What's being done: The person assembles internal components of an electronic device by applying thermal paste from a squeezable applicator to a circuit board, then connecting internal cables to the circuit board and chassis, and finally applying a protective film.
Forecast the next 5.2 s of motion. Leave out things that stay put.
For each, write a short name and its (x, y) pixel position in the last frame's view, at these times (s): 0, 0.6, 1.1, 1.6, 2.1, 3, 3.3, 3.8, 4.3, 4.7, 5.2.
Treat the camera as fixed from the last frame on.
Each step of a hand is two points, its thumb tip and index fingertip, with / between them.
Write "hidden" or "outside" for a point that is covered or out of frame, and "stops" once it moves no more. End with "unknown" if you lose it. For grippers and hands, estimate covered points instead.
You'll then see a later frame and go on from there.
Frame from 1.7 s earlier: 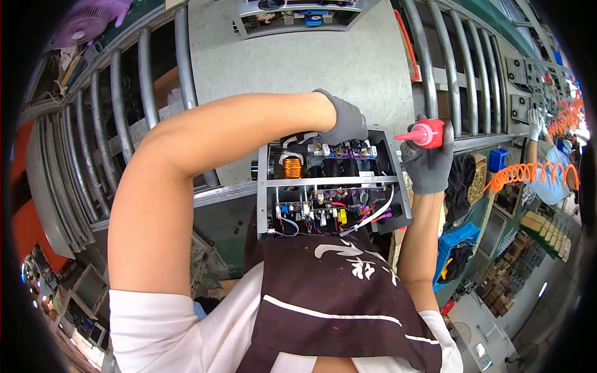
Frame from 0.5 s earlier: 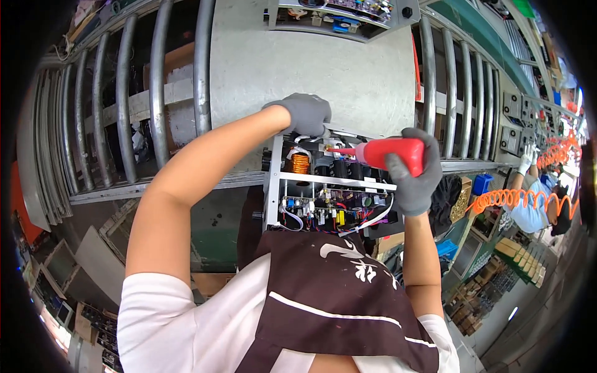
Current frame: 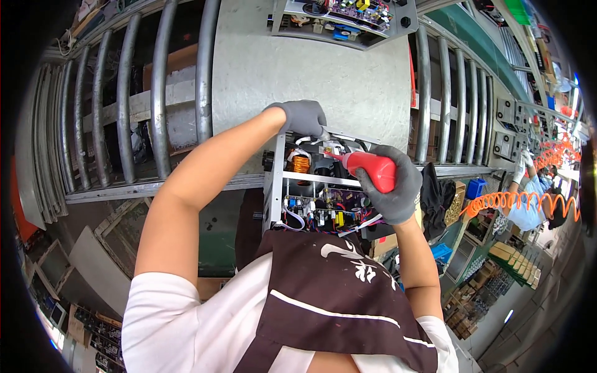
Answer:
red squeeze applicator bottle: (369, 168) (429, 166) (427, 167) (430, 168) (418, 167) (360, 157) (363, 157) (456, 173) (428, 217) (421, 208) (428, 210)
open metal chassis with circuit boards: (332, 183) (332, 183) (331, 182) (332, 184) (339, 192) (329, 194) (331, 193) (345, 188) (358, 176) (355, 173) (355, 171)
left hand: (323, 140)/(320, 131) (320, 136)/(307, 132) (339, 139)/(310, 133) (334, 133)/(321, 123) (290, 201)/(290, 182) (298, 202)/(296, 188) (300, 201)/(296, 186) (307, 182)/(304, 170) (305, 140)/(302, 128) (298, 145)/(296, 132) (295, 147)/(296, 137)
right hand: (360, 170)/(380, 149) (456, 167)/(441, 156) (451, 167)/(434, 158) (456, 168)/(434, 149) (408, 167)/(424, 129) (344, 166)/(350, 132) (350, 167)/(354, 135) (471, 166)/(472, 137) (431, 213)/(452, 209) (417, 203)/(441, 197) (424, 205)/(447, 198)

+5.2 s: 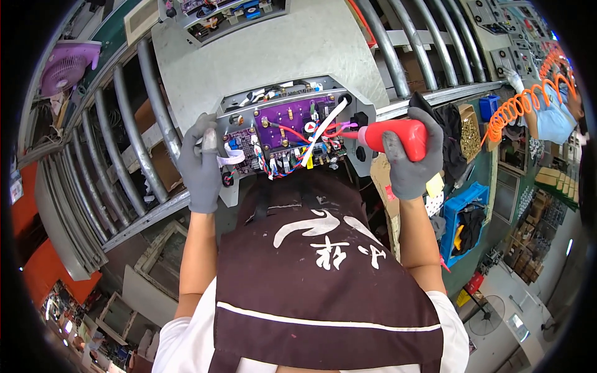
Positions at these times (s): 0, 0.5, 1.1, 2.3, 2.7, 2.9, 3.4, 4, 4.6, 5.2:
red squeeze applicator bottle: (392, 138) (382, 126) (394, 133) (321, 125) (337, 127) (328, 128) (319, 145) (319, 141) (324, 148) (331, 146)
open metal chassis with circuit boards: (289, 129) (288, 130) (288, 133) (259, 134) (266, 135) (267, 135) (275, 134) (277, 130) (286, 129) (288, 126)
left hand: (209, 133)/(212, 123) (209, 139)/(214, 130) (213, 138)/(216, 131) (221, 141)/(221, 134) (223, 144)/(222, 135) (222, 144)/(222, 137) (220, 144)/(222, 136) (217, 145)/(220, 137) (211, 146)/(215, 137) (208, 145)/(213, 135)
right hand: (383, 133)/(413, 113) (371, 121)/(391, 96) (388, 127)/(408, 101) (311, 122)/(323, 86) (326, 124)/(342, 89) (319, 128)/(329, 93) (310, 144)/(333, 106) (311, 147)/(343, 110) (314, 154)/(345, 121) (319, 152)/(352, 122)

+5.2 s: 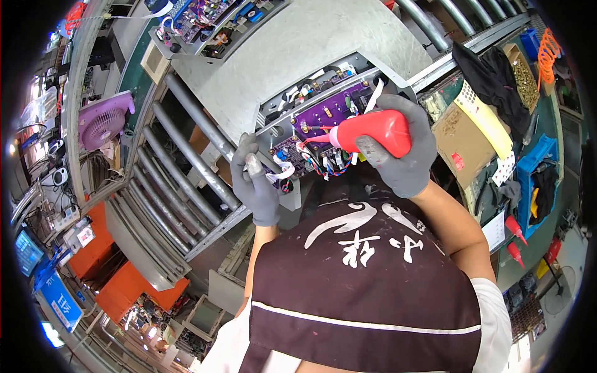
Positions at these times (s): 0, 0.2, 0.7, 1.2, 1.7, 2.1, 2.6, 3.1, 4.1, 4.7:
red squeeze applicator bottle: (368, 132) (367, 138) (362, 143) (369, 144) (371, 146) (366, 145) (382, 147) (329, 172) (328, 175) (347, 160)
left hand: (251, 156)/(255, 145) (249, 154)/(253, 144) (249, 153)/(252, 141) (252, 150)/(255, 139) (256, 148)/(259, 141) (257, 146)/(258, 138) (297, 154)/(275, 145) (278, 170)/(271, 164) (277, 171)/(266, 170) (281, 180)/(232, 155)
right hand: (356, 142)/(383, 100) (356, 149)/(380, 102) (350, 152)/(370, 109) (362, 147)/(385, 110) (365, 146)/(383, 111) (363, 144)/(377, 110) (379, 152)/(405, 117) (328, 185)/(334, 153) (326, 185)/(328, 158) (338, 179)/(346, 143)

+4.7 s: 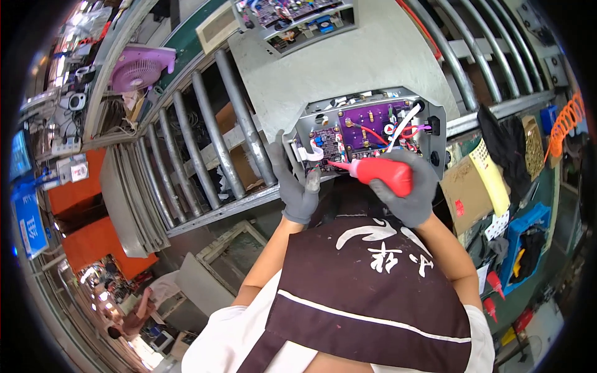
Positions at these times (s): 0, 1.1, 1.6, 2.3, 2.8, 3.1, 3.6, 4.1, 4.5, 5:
red squeeze applicator bottle: (380, 173) (332, 119) (428, 108) (311, 50) (310, 63) (309, 69) (305, 79) (342, 71) (337, 92) (457, 97)
open metal chassis with circuit boards: (367, 135) (346, 103) (344, 96) (316, 85) (313, 88) (312, 89) (310, 88) (315, 81) (318, 80) (347, 72)
left hand: (317, 174)/(276, 138) (314, 155)/(290, 127) (312, 139)/(287, 114) (325, 116)/(301, 95) (329, 120)/(302, 98) (326, 120)/(301, 95) (325, 115)/(299, 93) (324, 107)/(300, 88) (323, 109)/(300, 90) (321, 90)/(304, 80)
right hand: (367, 188)/(384, 159) (326, 129)/(337, 98) (453, 110)/(441, 89) (303, 52)/(296, 22) (306, 67)/(294, 40) (308, 72)/(290, 46) (313, 87)/(284, 67) (341, 72)/(326, 35) (340, 91)/(320, 62) (473, 86)/(472, 74)

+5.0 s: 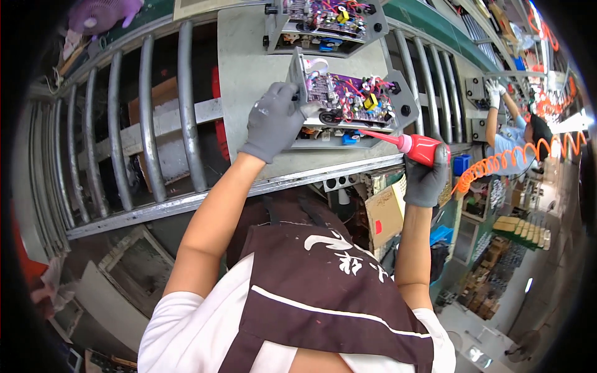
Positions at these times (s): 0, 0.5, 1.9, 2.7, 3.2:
red squeeze applicator bottle: (423, 149) (358, 164) (389, 144) (387, 161) (388, 165)
open metal chassis with circuit boards: (347, 103) (348, 103) (332, 88) (313, 81) (308, 82)
left hand: (317, 108)/(297, 91) (306, 75)/(286, 67) (292, 67)/(281, 52) (261, 107)/(258, 105) (263, 109)/(258, 108)
right hand: (441, 148)/(436, 136) (357, 167)/(374, 155) (406, 146)/(390, 137) (403, 162)/(390, 154) (403, 165)/(389, 158)

